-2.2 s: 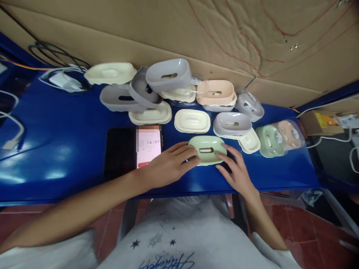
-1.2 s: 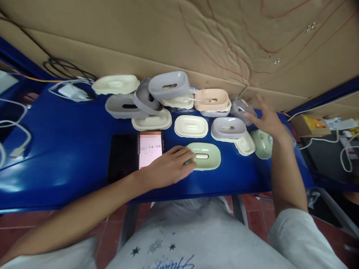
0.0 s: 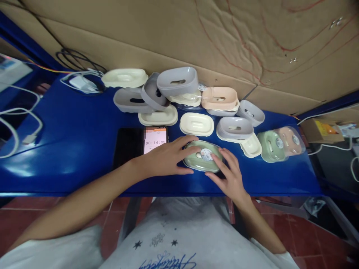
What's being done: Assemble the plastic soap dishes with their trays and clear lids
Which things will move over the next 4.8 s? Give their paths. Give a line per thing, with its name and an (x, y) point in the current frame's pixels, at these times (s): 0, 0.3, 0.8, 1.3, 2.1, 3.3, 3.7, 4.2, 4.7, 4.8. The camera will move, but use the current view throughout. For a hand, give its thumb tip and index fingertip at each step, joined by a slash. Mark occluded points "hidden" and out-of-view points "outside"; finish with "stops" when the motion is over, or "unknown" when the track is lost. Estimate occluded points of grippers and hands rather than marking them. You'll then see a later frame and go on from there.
green soap dish: (202, 157) (201, 157) (249, 163) (301, 171) (290, 160) stops
clear lid with sticker: (203, 155) (202, 155) (251, 160) (303, 170) (291, 159) stops
cream tray: (197, 124) (197, 124) (197, 124) (197, 124) (200, 152) (204, 165) (204, 165) (204, 165) hidden hidden
gray soap dish: (236, 127) (236, 127) (236, 127) (236, 127) (236, 127) (217, 146) (209, 142) (209, 158) (203, 158) (203, 158)
left hand: (191, 168)/(200, 150) (189, 168)/(197, 151) (191, 164)/(201, 146) (187, 154)/(195, 140) (190, 162)/(189, 162) (196, 164)/(203, 160) (195, 157)/(199, 151) (193, 169)/(194, 169) (190, 170)/(192, 168) (189, 170)/(192, 168)
right hand: (207, 172)/(213, 155) (206, 174)/(208, 157) (245, 178)/(266, 166) (287, 177)/(318, 176) (253, 158)/(257, 145) (215, 167)/(211, 162) (233, 156)/(236, 145) (222, 175)/(224, 160) (212, 177)/(204, 167) (213, 175)/(207, 163)

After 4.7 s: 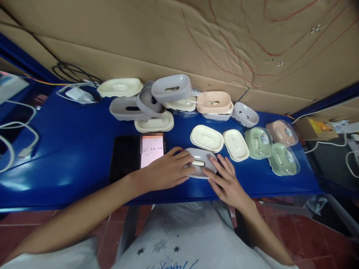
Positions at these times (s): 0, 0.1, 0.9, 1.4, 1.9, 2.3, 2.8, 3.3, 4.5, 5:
gray soap dish: (200, 162) (199, 162) (198, 158) (197, 159) (198, 159) (198, 159) (197, 158) (220, 152) (263, 118) (262, 118)
clear lid with sticker: (195, 93) (195, 93) (203, 94) (217, 100) (198, 156) (198, 156) (197, 155) (222, 150) (264, 116) (263, 116)
cream tray: (207, 138) (207, 138) (207, 138) (207, 138) (207, 138) (207, 138) (207, 138) (207, 138) (207, 138) (202, 144)
left hand: (188, 174)/(190, 173) (188, 175)/(190, 173) (186, 172)/(188, 168) (184, 171)/(194, 161) (189, 171)/(200, 152) (189, 170)/(197, 156) (188, 168)/(198, 155) (191, 169)/(200, 152) (188, 163)/(197, 154) (189, 158)/(198, 153)
right hand: (211, 181)/(202, 171) (211, 178)/(204, 166) (197, 106)/(198, 91) (211, 109)/(214, 90) (203, 171)/(202, 153) (202, 174)/(199, 156) (201, 172)/(198, 156) (225, 167)/(234, 149) (262, 123)/(264, 114) (240, 127)/(239, 121)

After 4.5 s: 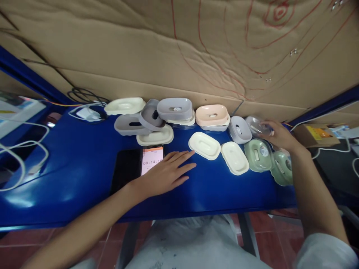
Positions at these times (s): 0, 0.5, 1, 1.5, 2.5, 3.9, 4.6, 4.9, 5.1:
cream tray: (204, 146) (199, 157) (192, 161) (192, 172) hidden hidden hidden hidden hidden
gray soap dish: (240, 130) (244, 130) (201, 152) (192, 160) (199, 168) (193, 167) (204, 161) (268, 141) (279, 144)
clear lid with sticker: hidden hidden (237, 133) (237, 133) (235, 130) (192, 163) (204, 158) (268, 138) (280, 141)
left hand: (188, 176)/(196, 167) (188, 170)/(197, 165) (179, 170)/(194, 154) (181, 170)/(188, 165) (185, 176)/(190, 172) (185, 174)/(196, 157) (187, 174)/(195, 155) (184, 174)/(194, 159) (184, 175)/(191, 165)
right hand: (260, 133)/(260, 124) (237, 138)/(237, 132) (217, 168)/(208, 162) (201, 174)/(198, 170) (226, 135)/(236, 125) (193, 177)/(188, 160) (204, 174)/(197, 154) (259, 151)/(271, 132) (271, 148)/(287, 135)

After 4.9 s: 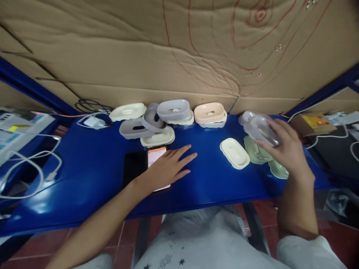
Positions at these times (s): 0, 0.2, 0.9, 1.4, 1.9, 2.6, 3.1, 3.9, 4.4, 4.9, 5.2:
gray soap dish: (262, 132) (274, 134) (278, 135) stops
clear lid with sticker: (263, 129) (275, 132) (279, 133) stops
peach soap dish: (209, 113) (209, 113) (209, 113) (212, 118) (195, 150) (196, 145) (195, 149) (192, 153) stops
cream tray: (234, 153) (234, 153) (234, 153) (234, 153) (234, 153) (209, 150) (197, 161) (194, 163) hidden hidden hidden
clear lid with sticker: hidden hidden hidden hidden hidden hidden hidden hidden hidden (207, 125) (205, 132)
cream tray: (212, 123) (212, 123) (212, 123) (212, 123) (212, 123) (212, 123) (212, 123) (212, 123) (212, 118) (219, 116) (225, 121)
left hand: (188, 170)/(195, 155) (188, 171)/(194, 161) (187, 171)/(191, 164) (183, 157)/(186, 149) (185, 162)/(188, 158) (185, 157)/(189, 152) (187, 163)/(188, 159) (184, 166)/(186, 163) (184, 167)/(186, 163) (184, 167)/(185, 164) (184, 166)/(187, 159)
right hand: (256, 142)/(265, 123) (268, 139)/(281, 126) (213, 137)/(209, 123) (215, 134)/(212, 128) (208, 156)/(206, 152) (213, 150)/(212, 140) (204, 163)/(199, 144) (204, 157)/(197, 145) (213, 128)/(212, 120) (218, 128)/(215, 118) (207, 144)/(205, 135)

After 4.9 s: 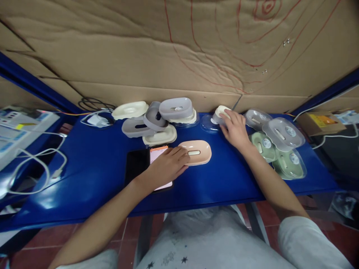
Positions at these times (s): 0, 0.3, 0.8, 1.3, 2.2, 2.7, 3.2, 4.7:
peach soap dish: (195, 152) (195, 153) (194, 152) (192, 155) (195, 153) (198, 153) (208, 159) (238, 129)
clear lid with sticker: (209, 123) (208, 131) (209, 141) (194, 152) (195, 150) (199, 151) (209, 157) (239, 127)
cream tray: (223, 114) (229, 119) (229, 119) (229, 119) (229, 119) (229, 119) (227, 118) (201, 139)
gray soap dish: (217, 120) (220, 123) (227, 128) (227, 128) (227, 128) (227, 128) (223, 127) (202, 152)
left hand: (186, 165)/(187, 162) (186, 165)/(189, 158) (189, 165)/(189, 142) (191, 167)/(193, 141) (191, 166)/(194, 143) (191, 168)/(194, 145) (194, 173)/(201, 156) (194, 171)/(202, 167)
right hand: (221, 127)/(218, 116) (210, 142)/(207, 134) (213, 147)/(208, 139) (202, 166)/(192, 162) (201, 168)/(191, 155) (204, 166)/(196, 148) (228, 130)/(230, 122) (218, 155)/(205, 146)

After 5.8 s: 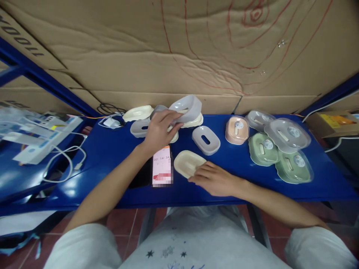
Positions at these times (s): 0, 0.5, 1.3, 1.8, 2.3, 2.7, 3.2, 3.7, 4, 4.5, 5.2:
cream tray: (190, 164) (211, 156) (201, 163) hidden hidden hidden hidden hidden hidden hidden hidden
gray soap dish: (206, 140) (206, 140) (206, 140) (206, 140) (206, 140) (206, 140) (206, 140) (206, 140) (206, 140) (211, 129) (185, 140)
gray soap dish: (185, 110) (196, 149) (197, 152) (197, 150) (197, 150) (198, 150) (197, 149) (198, 149) (198, 148) (198, 150) (206, 160)
clear lid with sticker: hidden (188, 117) (188, 117) (188, 117) (191, 116) (190, 139) (197, 146) (199, 146) (198, 145) (198, 148) (206, 157)
left hand: (183, 125)/(182, 117) (194, 160)/(198, 156) (195, 167)/(201, 158) (194, 162)/(198, 157) (189, 128)/(189, 109) (192, 149)/(192, 132) (193, 159)/(196, 142) (192, 159)/(196, 143) (190, 158)/(196, 143) (190, 160)/(197, 147) (195, 169)/(204, 154)
right hand: (198, 182)/(189, 182) (218, 148)/(212, 145) (207, 165)/(200, 157) (206, 162)/(200, 154) (204, 162)/(198, 154) (210, 159)/(206, 140) (209, 159)/(201, 143) (210, 157)/(202, 144) (209, 156)/(202, 144) (213, 147)/(210, 135) (208, 172)/(200, 151)

